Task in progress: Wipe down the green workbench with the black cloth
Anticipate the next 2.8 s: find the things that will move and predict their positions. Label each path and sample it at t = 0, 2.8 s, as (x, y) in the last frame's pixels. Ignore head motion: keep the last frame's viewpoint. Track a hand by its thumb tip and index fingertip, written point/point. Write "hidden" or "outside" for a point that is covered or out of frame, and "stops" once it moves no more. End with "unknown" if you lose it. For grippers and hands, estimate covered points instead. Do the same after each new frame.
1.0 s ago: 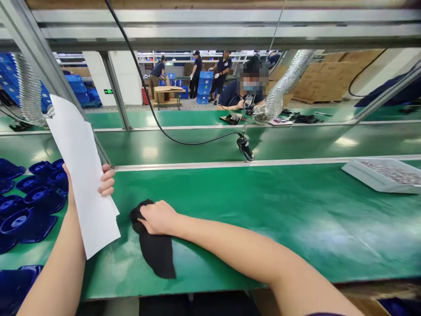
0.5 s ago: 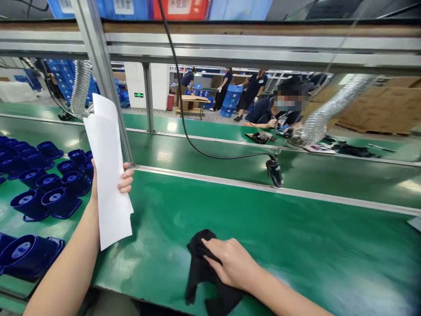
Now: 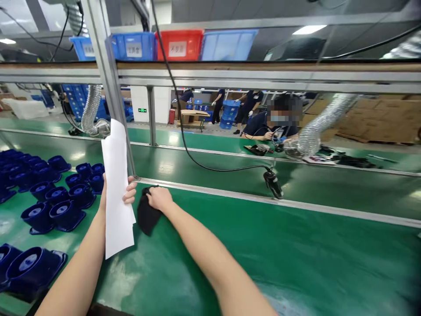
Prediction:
black cloth: (149, 212) (238, 252)
white paper sheets: (118, 190) (144, 199)
left hand: (108, 174)/(133, 179) (155, 196)/(146, 195)
right hand: (149, 196)/(154, 194) (244, 233)/(239, 217)

